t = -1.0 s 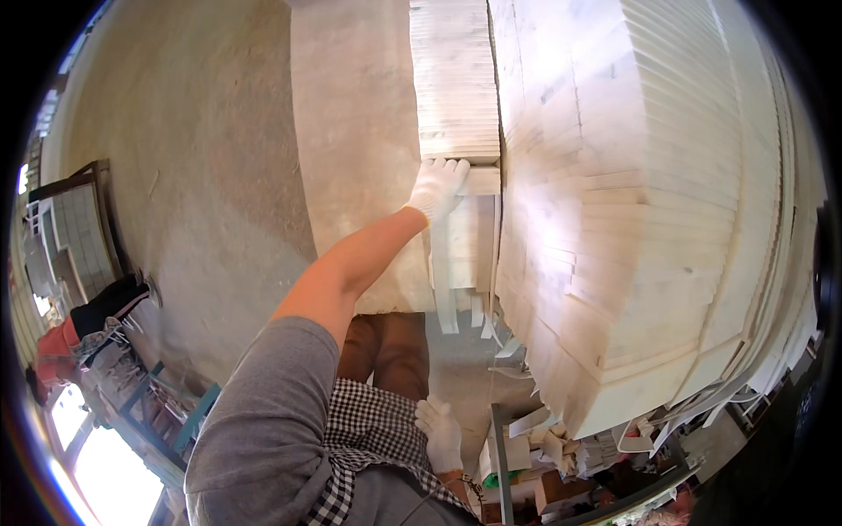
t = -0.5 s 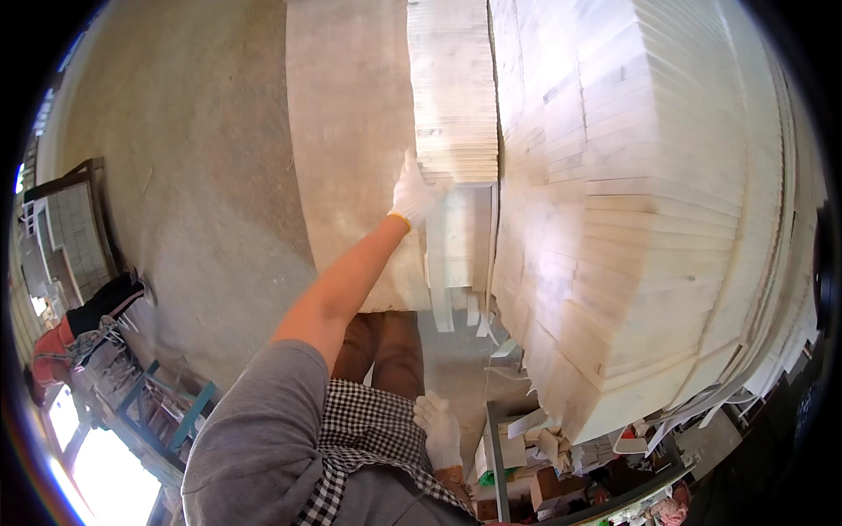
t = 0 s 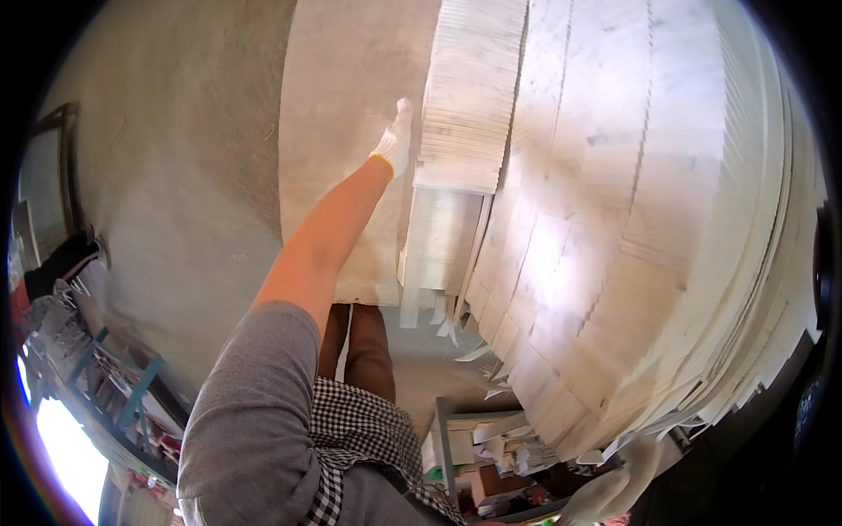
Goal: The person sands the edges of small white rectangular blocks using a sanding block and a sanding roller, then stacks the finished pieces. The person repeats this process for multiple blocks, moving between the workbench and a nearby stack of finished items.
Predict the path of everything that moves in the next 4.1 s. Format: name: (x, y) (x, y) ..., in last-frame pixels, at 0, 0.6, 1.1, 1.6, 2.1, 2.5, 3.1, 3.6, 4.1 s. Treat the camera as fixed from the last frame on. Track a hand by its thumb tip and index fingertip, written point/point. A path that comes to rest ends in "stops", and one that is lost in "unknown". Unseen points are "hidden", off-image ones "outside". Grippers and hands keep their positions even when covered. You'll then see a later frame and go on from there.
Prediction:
left hand: (401, 99)/(404, 118) (427, 88)/(436, 104) (426, 113)/(437, 126) (427, 125)/(431, 123) (429, 59)/(440, 65) (435, 50)/(448, 51) (432, 157)/(419, 144) (452, 164)/(423, 138) (388, 333)/(377, 318)

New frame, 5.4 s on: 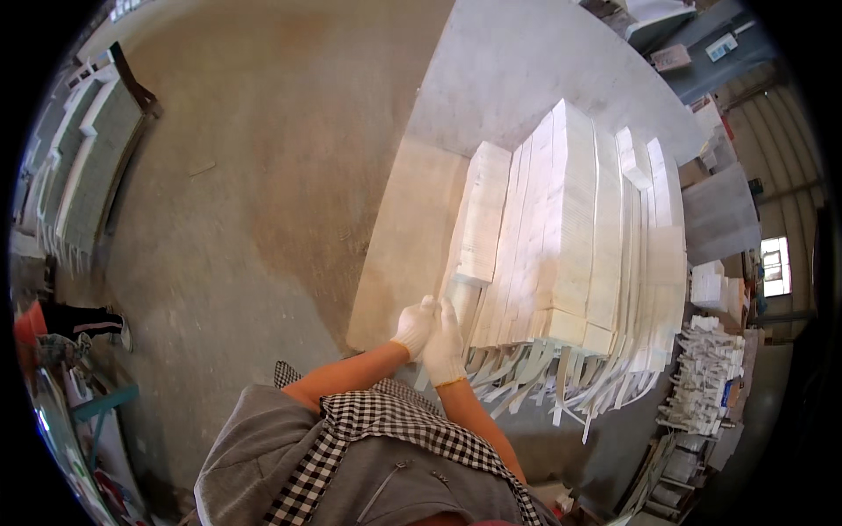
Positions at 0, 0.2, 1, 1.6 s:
left hand: (431, 299)/(436, 314) (427, 288)/(426, 295) (333, 393)/(345, 390) (201, 402)/(215, 402)
right hand: (447, 304)/(432, 298) (434, 301)/(422, 287) (348, 392)/(325, 390) (231, 472)/(214, 453)

